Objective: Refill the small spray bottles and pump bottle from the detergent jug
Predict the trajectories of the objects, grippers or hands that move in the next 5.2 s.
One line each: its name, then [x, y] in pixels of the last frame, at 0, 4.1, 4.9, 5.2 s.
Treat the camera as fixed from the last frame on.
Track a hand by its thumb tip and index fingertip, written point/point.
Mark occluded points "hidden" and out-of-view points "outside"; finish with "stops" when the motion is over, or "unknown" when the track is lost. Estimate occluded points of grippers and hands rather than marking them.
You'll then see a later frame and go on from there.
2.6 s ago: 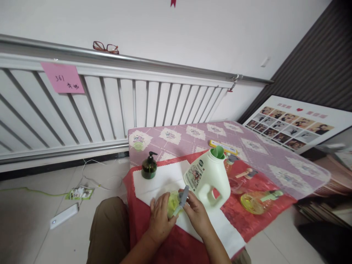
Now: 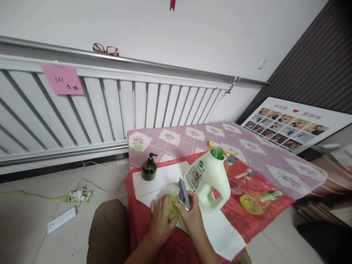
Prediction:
yellow spray bottle with grey-blue trigger: [175, 205] [245, 208] stops
dark green round pump bottle: [149, 170] [149, 168] [175, 210] [177, 211]
black pump head with tube: [151, 157] [151, 156] [180, 197] [186, 204]
left hand: [171, 217]/[168, 196] [155, 171]/[143, 159] [181, 218]/[169, 195] [180, 219]/[171, 198]
right hand: [178, 201]/[183, 192] [187, 253]/[187, 237] [192, 216]/[197, 200] [179, 206]/[184, 195]

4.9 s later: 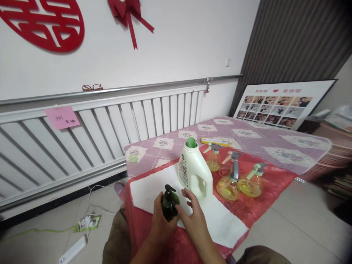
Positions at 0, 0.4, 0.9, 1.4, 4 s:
black pump head with tube: [169, 191] [173, 194] [174, 193] [175, 190] [149, 184]
right hand: [179, 204]/[184, 189] [168, 199]/[172, 189] [167, 199]/[172, 189] [167, 198]/[170, 191] [203, 180]/[206, 176]

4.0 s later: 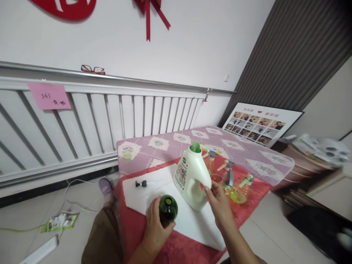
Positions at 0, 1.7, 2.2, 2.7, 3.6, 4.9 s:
pale green detergent jug: [192, 177] [236, 219] [228, 218] [225, 215] stops
right hand: [203, 185]/[205, 181] [224, 200]/[226, 202] [214, 201]/[218, 203] [209, 198]/[215, 196] [207, 195]/[213, 199] [206, 196]/[214, 197]

